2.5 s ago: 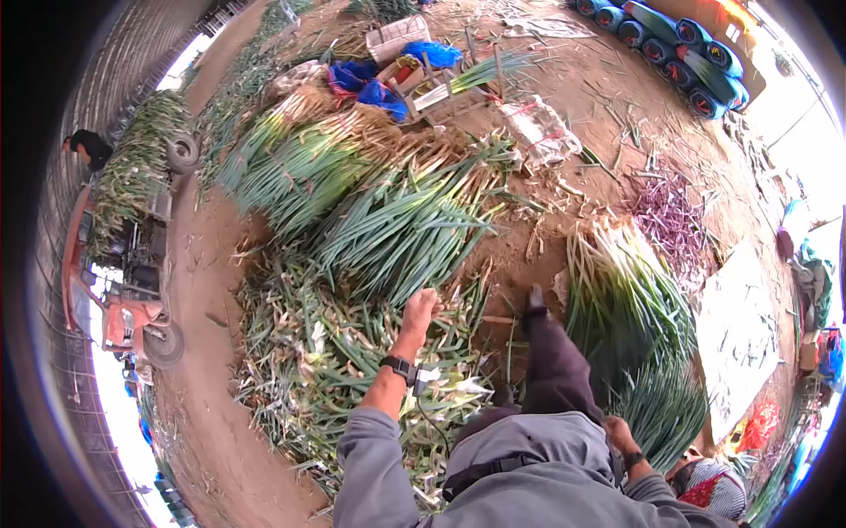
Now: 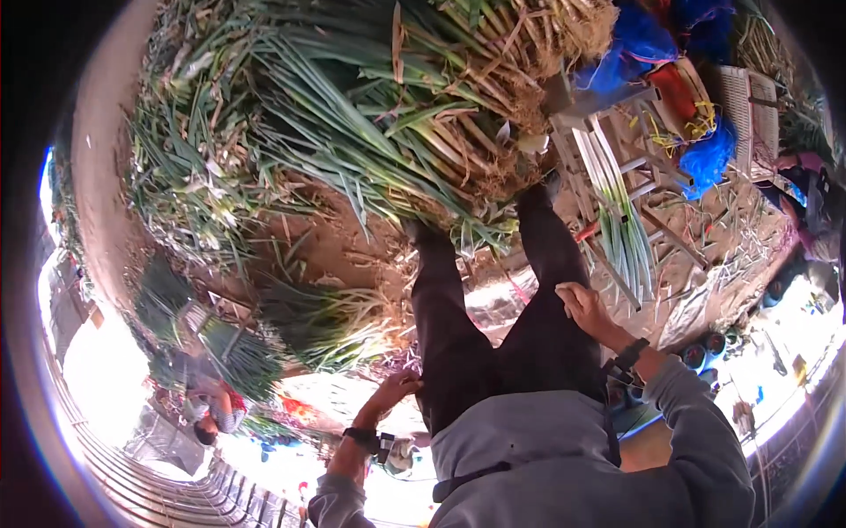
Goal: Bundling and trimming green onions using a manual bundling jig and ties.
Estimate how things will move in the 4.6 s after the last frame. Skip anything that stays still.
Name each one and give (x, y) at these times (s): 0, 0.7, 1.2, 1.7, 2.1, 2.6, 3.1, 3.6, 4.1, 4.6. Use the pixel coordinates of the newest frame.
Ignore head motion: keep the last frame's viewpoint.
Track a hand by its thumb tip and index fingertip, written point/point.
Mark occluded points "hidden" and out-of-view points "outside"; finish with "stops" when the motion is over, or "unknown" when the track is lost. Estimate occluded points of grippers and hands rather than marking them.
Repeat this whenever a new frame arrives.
green onion with a dry tan leaf: hidden hidden hidden hidden hidden hidden (493, 83) (465, 126) (442, 178) (393, 218)
left hand: (421, 385)/(421, 386) (449, 402)/(460, 398) (411, 239)/(415, 235) (410, 263)/(405, 247) (426, 262)/(426, 251) (414, 240)/(416, 227) (416, 241)/(416, 229) (418, 235)/(418, 221) (420, 214)/(420, 204) (372, 215)/(375, 206)
right hand: (563, 297)/(559, 293) (482, 290)/(482, 273) (497, 293)/(496, 284) (456, 215)/(457, 205) (464, 229)/(467, 223) (496, 172)/(498, 168) (521, 97)/(524, 88) (482, 163)/(489, 158) (464, 219)/(470, 210) (467, 246)/(472, 225)

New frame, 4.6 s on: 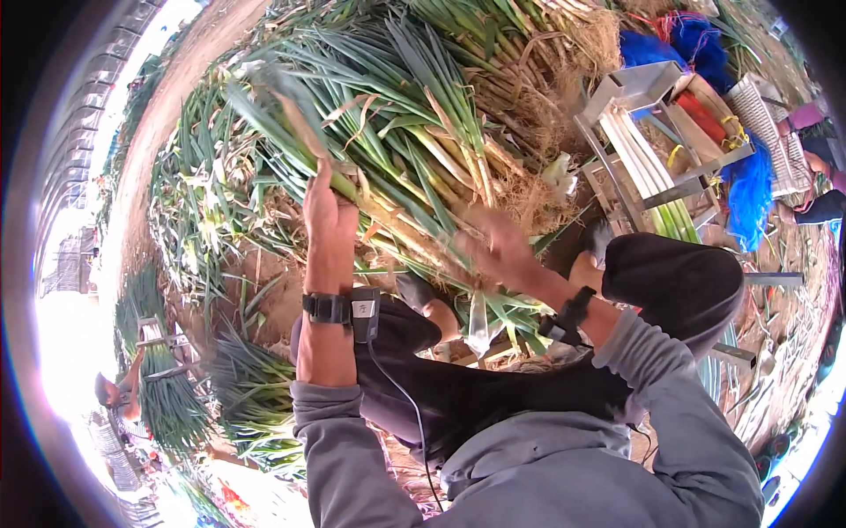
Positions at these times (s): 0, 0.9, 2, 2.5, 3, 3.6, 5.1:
green onion with a dry tan leaf: (350, 189) (276, 224) (245, 271) (314, 213) (326, 192) (236, 238) (264, 207)
slender green onion with a brown stalk: hidden hidden (399, 192) (386, 161) (393, 229) (420, 261) (357, 287)
left hand: (320, 162)/(330, 160) (256, 209)/(267, 197) (222, 263)/(212, 258) (266, 201)/(272, 198) (300, 175)/(309, 166) (201, 223)/(197, 231) (213, 207)/(227, 179)
right hand: (457, 251)/(467, 205) (421, 241)/(410, 206) (453, 230)/(454, 218) (427, 189)/(437, 188) (440, 271)/(439, 230) (537, 292)/(527, 276) (510, 268)/(507, 252)

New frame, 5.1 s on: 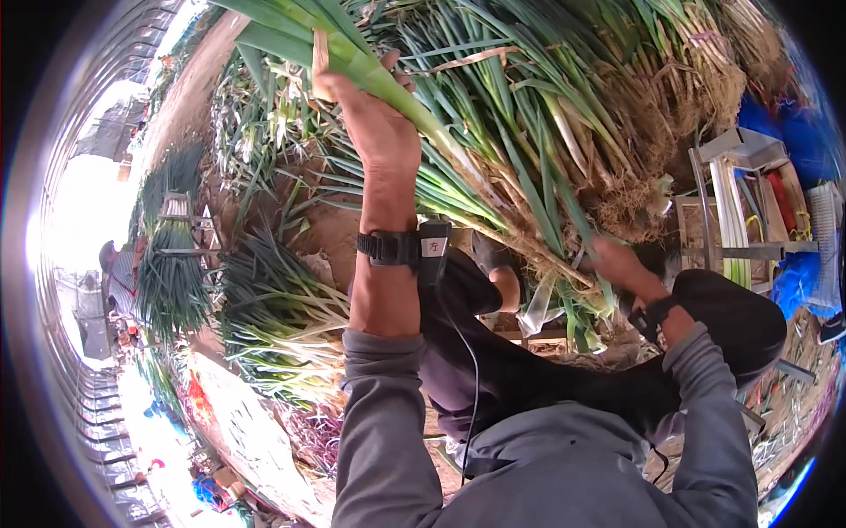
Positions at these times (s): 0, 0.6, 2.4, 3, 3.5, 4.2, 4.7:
green onion with a dry tan leaf: (397, 99) (463, 78) (381, 108) (382, 100) (426, 88) (418, 102) (418, 100)
left hand: (339, 75)/(362, 56) (452, 64)/(464, 49) (354, 75)/(303, 74) (359, 71)/(310, 60) (388, 60)/(370, 47) (349, 73)/(388, 56) (349, 72)/(387, 51)
right hand: (591, 260)/(593, 245) (470, 108)/(480, 89) (523, 196)/(534, 180) (604, 267)/(602, 259) (505, 158)/(509, 159) (500, 161)/(509, 154) (497, 143)/(498, 138)

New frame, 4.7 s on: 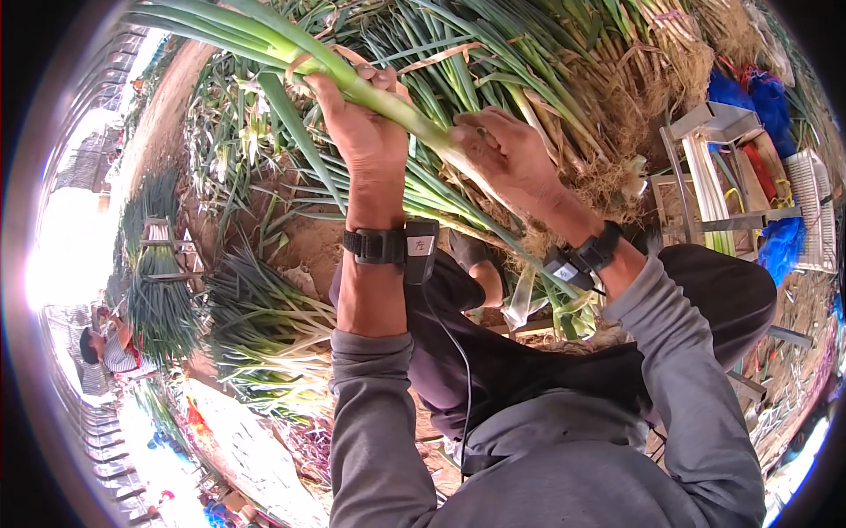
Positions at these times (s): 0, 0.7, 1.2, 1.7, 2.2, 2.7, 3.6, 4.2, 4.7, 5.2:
green onion with a dry tan leaf: (377, 102) (387, 107) (370, 100) (343, 105) (362, 106) (341, 119) (367, 120) (331, 120) (387, 76) (456, 48)
left hand: (308, 80)/(344, 57) (305, 76)/(356, 55) (254, 67)/(314, 46) (237, 88)/(282, 66) (304, 80)/(326, 78) (278, 101)/(295, 96) (322, 106)/(338, 105) (295, 106)/(309, 112) (365, 60)/(364, 62) (500, 71)/(478, 57)
right hand: (459, 137)/(460, 132) (476, 142)/(479, 150) (591, 177)/(584, 181) (556, 185)/(555, 176) (487, 178)/(485, 180) (563, 247)/(570, 237) (497, 215)/(504, 214) (625, 263)/(614, 257) (529, 116)/(516, 90) (434, 7)/outside

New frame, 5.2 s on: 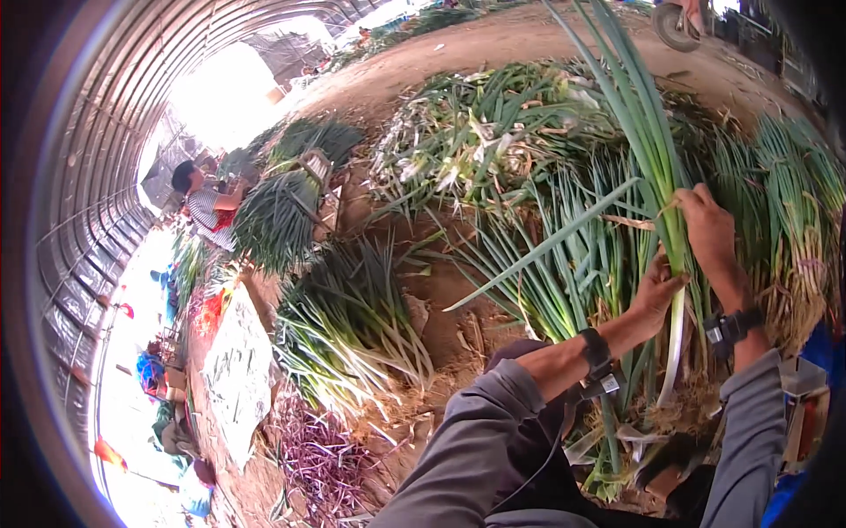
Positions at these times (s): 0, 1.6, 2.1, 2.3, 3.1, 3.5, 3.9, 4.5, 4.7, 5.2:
green onion with a dry tan leaf: (674, 244) (668, 256) hidden hidden (758, 470) (764, 463) (760, 462) (796, 434) hidden hidden
thick green onion with bushy roots: hidden hidden hidden hidden hidden hidden hidden (732, 299) (732, 299) (708, 294)
left hand: (689, 276)/(679, 255) (654, 232)/(666, 234) (702, 297)/(694, 289) (712, 325)/(706, 319) (763, 436)/(775, 425) (766, 431)/(778, 423) (763, 434)/(774, 425) (740, 341)/(738, 345) (712, 301)/(706, 304) (673, 287)/(674, 290)
right hand: (681, 208)/(678, 188) (726, 297)/(737, 271) unknown

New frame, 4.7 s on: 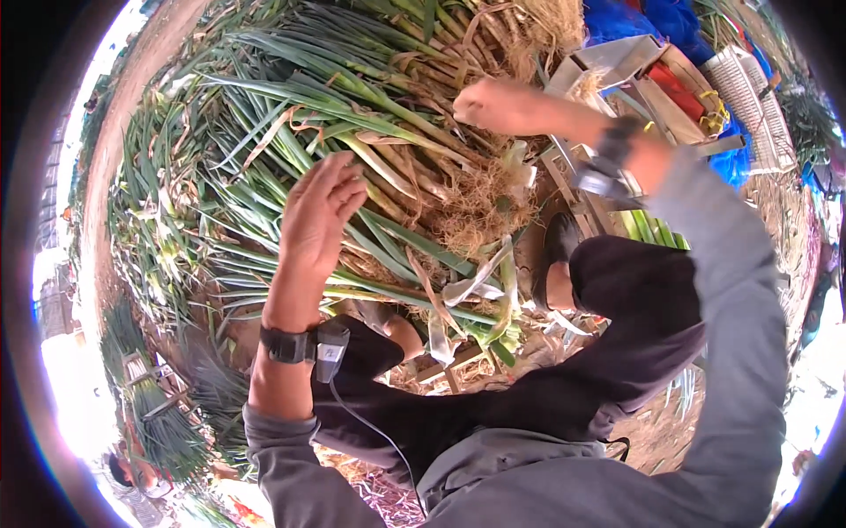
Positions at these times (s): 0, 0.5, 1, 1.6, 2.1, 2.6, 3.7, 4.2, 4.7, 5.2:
thick green onion with bushy roots: (390, 106) (392, 108) (279, 123) (294, 96) (141, 296) (217, 243) (236, 230) (229, 245) (268, 254) (259, 240)
thin green onion with tangled roots: (377, 124) (377, 124) (315, 141) (288, 160) (269, 165) hidden hidden hidden hidden hidden
left hand: (338, 160)/(349, 157) (269, 223)/(287, 207) (340, 165)/(355, 173) (307, 176)/(316, 178) (280, 181)/(283, 178) (154, 237)/(171, 202) (143, 229)/(157, 197) (147, 251)/(163, 217) (190, 207)/(206, 180) (206, 208)/(204, 190)
right hand: (460, 116)/(460, 108) (456, 153)/(465, 149) (343, 150)/(365, 156) (498, 86)/(525, 116) (401, 365)/(420, 318) (376, 307)/(358, 276) (257, 301)/(268, 287) (333, 257)/(329, 227) (229, 250)/(237, 216) (246, 237)/(255, 224)

